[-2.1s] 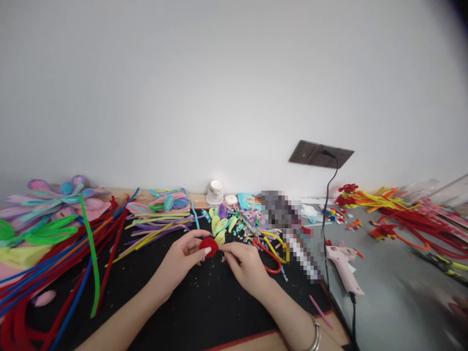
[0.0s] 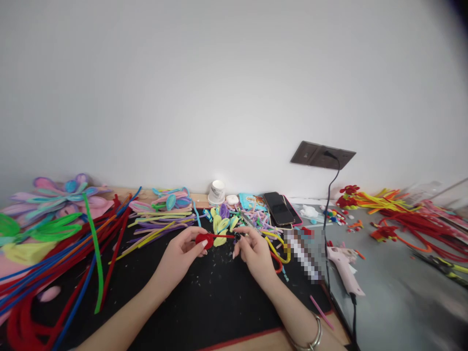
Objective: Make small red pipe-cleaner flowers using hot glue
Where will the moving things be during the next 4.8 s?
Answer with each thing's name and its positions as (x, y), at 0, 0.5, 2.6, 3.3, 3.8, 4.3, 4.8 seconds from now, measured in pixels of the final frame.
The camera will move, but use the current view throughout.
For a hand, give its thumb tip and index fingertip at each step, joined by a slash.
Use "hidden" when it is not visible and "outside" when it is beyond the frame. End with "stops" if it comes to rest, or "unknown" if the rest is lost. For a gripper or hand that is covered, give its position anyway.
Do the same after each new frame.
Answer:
pink hot glue gun: (345, 269) (345, 269) (347, 248) (250, 259) (250, 259) (250, 261) (248, 264)
right hand: (239, 237)/(235, 232) (247, 227)/(240, 234) (330, 264)/(329, 253) (245, 274)/(240, 257) (244, 272)/(239, 258) (246, 274)/(240, 259) (246, 278)/(240, 264)

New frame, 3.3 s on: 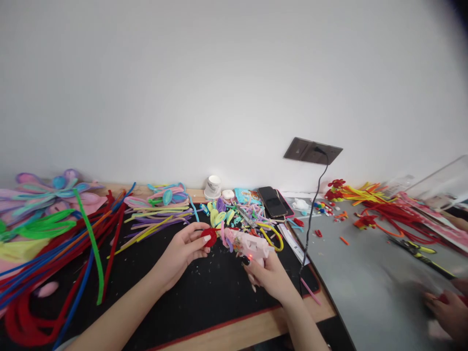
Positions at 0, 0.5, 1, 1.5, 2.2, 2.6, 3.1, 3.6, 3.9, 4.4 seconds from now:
right hand: (243, 261)/(238, 246) (242, 259)/(237, 247) (244, 261)/(238, 248) (244, 264)/(237, 252) (244, 264)/(239, 257) (244, 262)/(240, 255) (244, 267)/(241, 260) (245, 266)/(240, 256) stops

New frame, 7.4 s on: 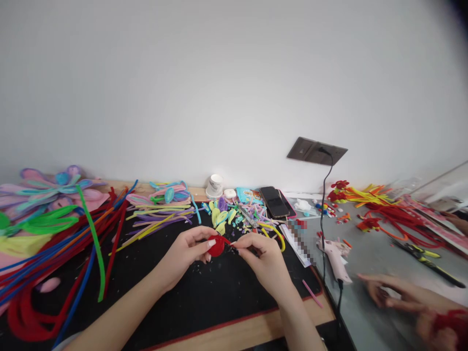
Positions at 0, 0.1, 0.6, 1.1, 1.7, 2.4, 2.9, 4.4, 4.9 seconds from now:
right hand: (238, 249)/(233, 249) (237, 251)/(234, 254) (231, 252)/(230, 259) (232, 250)/(230, 255) (228, 252)/(226, 258) (230, 246)/(223, 247) (226, 248)/(224, 229) stops

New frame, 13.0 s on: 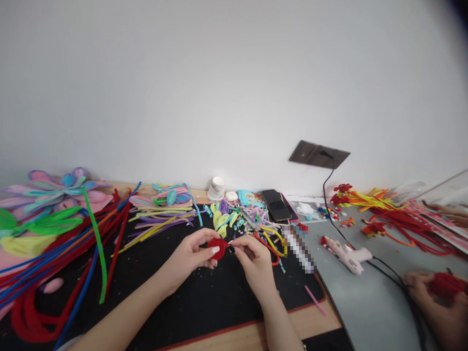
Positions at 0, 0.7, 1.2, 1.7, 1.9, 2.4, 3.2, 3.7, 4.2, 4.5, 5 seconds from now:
pink hot glue gun: (347, 256) (347, 256) (347, 256) (347, 256) (347, 256) (346, 255) (353, 240) (275, 266) (257, 263) (255, 263) (252, 263)
right hand: (236, 249)/(230, 248) (234, 249)/(225, 251) (235, 248)/(228, 250) (232, 250)/(225, 254) (248, 243)/(242, 246) (366, 266)/(356, 247) (355, 258)/(357, 241) (272, 280)/(265, 277) (254, 275)/(252, 275) (253, 276)/(257, 277) (253, 274)/(257, 277)

